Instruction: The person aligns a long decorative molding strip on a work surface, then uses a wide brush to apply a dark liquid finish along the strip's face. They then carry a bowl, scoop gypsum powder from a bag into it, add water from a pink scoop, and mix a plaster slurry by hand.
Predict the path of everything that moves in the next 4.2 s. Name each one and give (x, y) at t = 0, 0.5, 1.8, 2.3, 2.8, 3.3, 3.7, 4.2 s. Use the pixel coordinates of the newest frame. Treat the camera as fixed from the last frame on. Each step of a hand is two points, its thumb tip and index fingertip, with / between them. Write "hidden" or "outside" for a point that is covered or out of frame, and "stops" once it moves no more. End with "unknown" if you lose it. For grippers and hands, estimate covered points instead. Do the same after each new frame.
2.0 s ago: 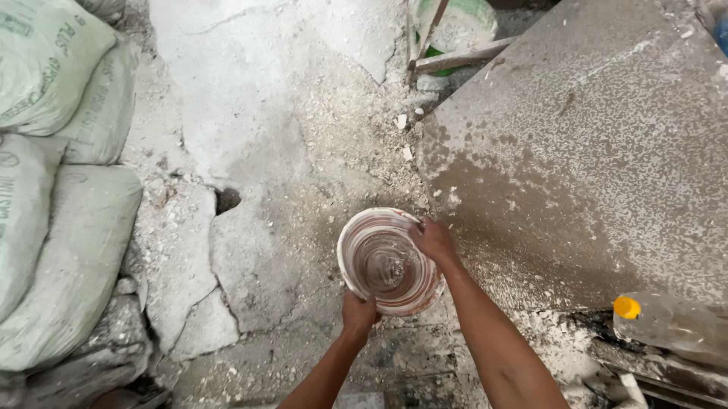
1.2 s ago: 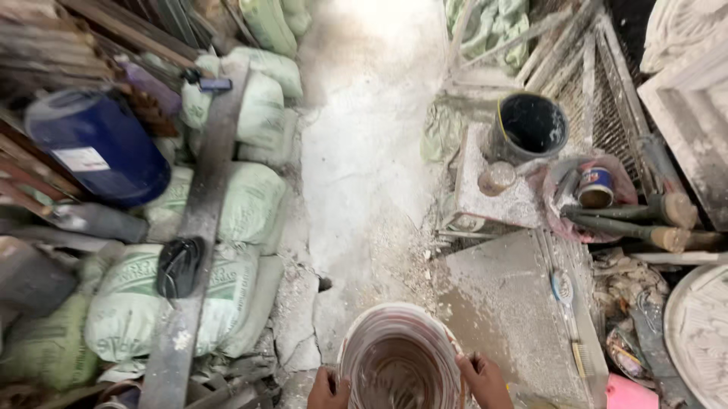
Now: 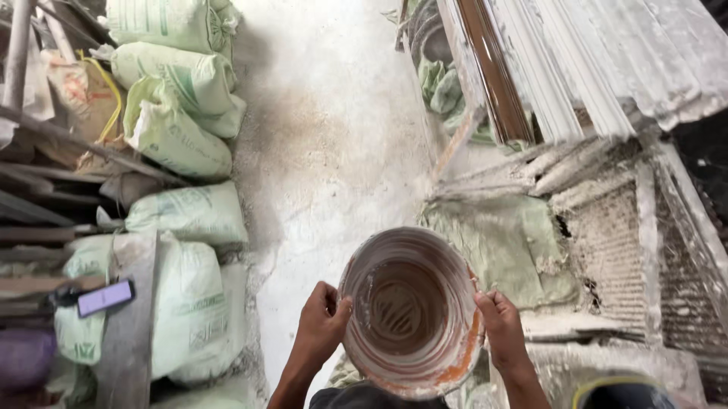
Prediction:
plaster-stained orange mixing bowl: (409, 312) (383, 90) outside outside outside outside outside outside
left hand: (350, 298)/(338, 305) (335, 88)/(327, 94) outside outside outside outside outside outside
right hand: (480, 294)/(478, 305) (438, 94)/(439, 104) outside outside outside outside outside outside

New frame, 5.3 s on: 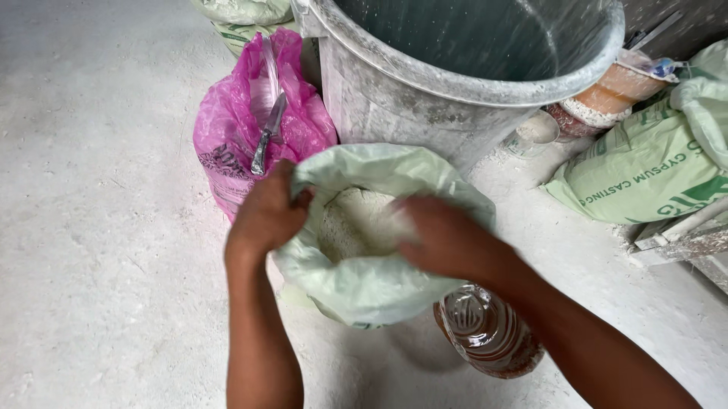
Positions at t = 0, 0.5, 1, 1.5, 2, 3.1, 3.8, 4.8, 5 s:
open green gypsum bag with rolled rim: (381, 233) (385, 256) (393, 263) (394, 263) (405, 273) (380, 261) (397, 267) (399, 266) (391, 264)
left hand: (323, 197)/(308, 167) (355, 215)/(351, 191) (358, 204)/(351, 180) (373, 197)/(357, 177) (439, 212)/(421, 187) (350, 205)/(339, 188) (373, 202)/(360, 177) (392, 214)/(359, 178) (368, 209)/(345, 182)
right hand: (408, 249)/(402, 215) (355, 259)/(357, 249) (367, 278)/(366, 270) (350, 242)/(345, 236) (479, 293)/(474, 289) (342, 251)/(344, 242) (386, 281)/(381, 272) (499, 279)/(498, 266) (431, 268)/(424, 252)

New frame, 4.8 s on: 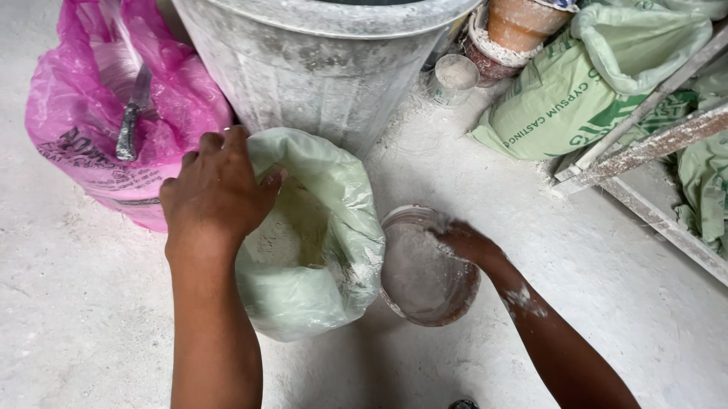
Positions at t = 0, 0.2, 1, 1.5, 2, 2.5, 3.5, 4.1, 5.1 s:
open green gypsum bag with rolled rim: (301, 233) (294, 233) (275, 231) (289, 236) (301, 238) (307, 235) (307, 239) (293, 215) (304, 235)
left hand: (281, 177)/(238, 142) (254, 176)/(225, 149) (229, 170)/(213, 146) (254, 171)/(239, 148) (266, 167)/(244, 138) (310, 156)/(287, 119) (318, 165)/(292, 128) (236, 164)/(207, 138) (280, 187)/(274, 180)
right hand: (422, 229)/(423, 217) (346, 230)/(341, 215) (264, 219)/(272, 205) (276, 268)/(282, 255) (300, 259)/(303, 250) (410, 236)/(409, 230) (419, 250)/(413, 240) (383, 195)/(372, 171) (250, 214)/(245, 185)

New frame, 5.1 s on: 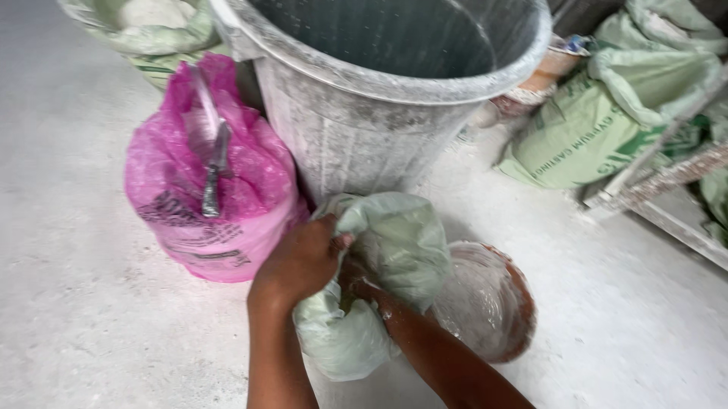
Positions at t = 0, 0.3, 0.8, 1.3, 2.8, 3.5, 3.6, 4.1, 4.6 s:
open green gypsum bag with rolled rim: (370, 282) (374, 285) (375, 288) (381, 288) (336, 248) (354, 248) (358, 249) (347, 255) (313, 272)
left hand: (346, 237)/(336, 230) (348, 226)/(335, 212) (371, 210)/(342, 188) (434, 226)/(405, 197) (323, 260)/(273, 246) (301, 223)/(274, 215) (302, 222)/(275, 214) (274, 210)/(283, 210) (227, 237)/(224, 233)
right hand: (311, 264)/(301, 235) (313, 282)/(302, 251) (350, 278)/(331, 245) (471, 277)/(455, 261) (430, 201)/(413, 195) (382, 194)/(381, 189) (348, 220)/(345, 209) (395, 220)/(391, 208) (417, 225)/(412, 217)

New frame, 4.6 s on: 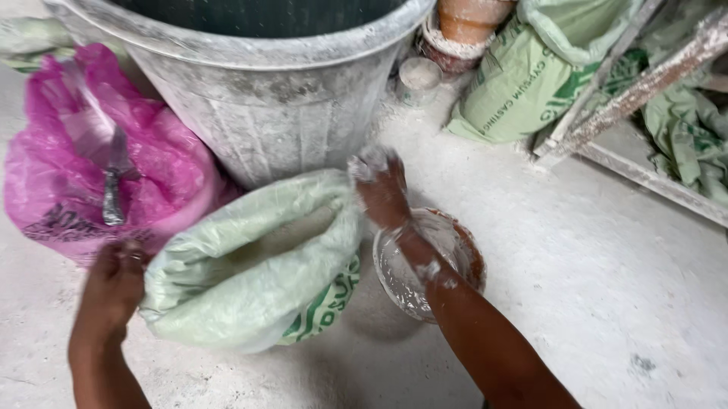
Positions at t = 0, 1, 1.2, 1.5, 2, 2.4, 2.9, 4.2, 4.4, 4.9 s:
plaster-stained orange mixing bowl: (428, 265) (428, 265) (428, 265) (428, 265) (417, 278) (448, 293) outside outside outside outside
open green gypsum bag with rolled rim: (256, 261) (304, 268) (336, 251) (410, 123) stops
left hand: (139, 239)/(141, 235) (249, 233)/(211, 207) (284, 232)/(265, 214) (414, 383)/(401, 363) (400, 312)/(397, 322) (414, 306)/(399, 319) outside/(691, 276) outside outside outside
right hand: (355, 197)/(348, 190) (298, 257)/(291, 232) (379, 252)/(369, 235) (416, 252)/(409, 242) (432, 237)/(439, 233) (477, 268)/(479, 259) outside outside outside outside

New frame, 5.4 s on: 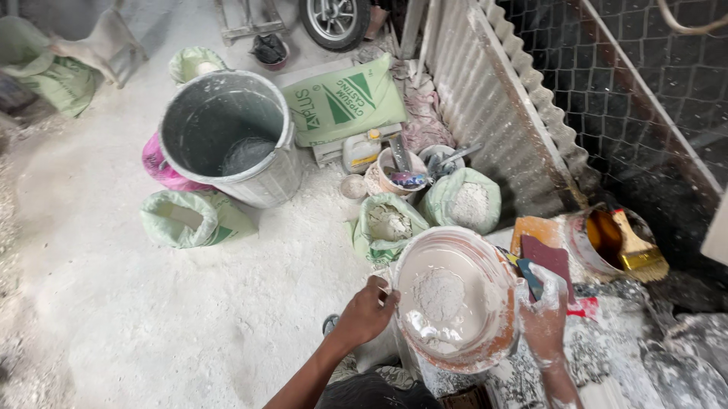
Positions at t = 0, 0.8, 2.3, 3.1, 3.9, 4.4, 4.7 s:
left hand: (397, 294)/(384, 289) (402, 311)/(389, 287) (425, 287)/(410, 251) stops
right hand: (516, 286)/(532, 267) (421, 311)/(434, 280) (478, 333)/(477, 303) (460, 304)/(465, 278) (450, 279)/(454, 277) (436, 314)/(438, 320) (445, 283)/(450, 291)

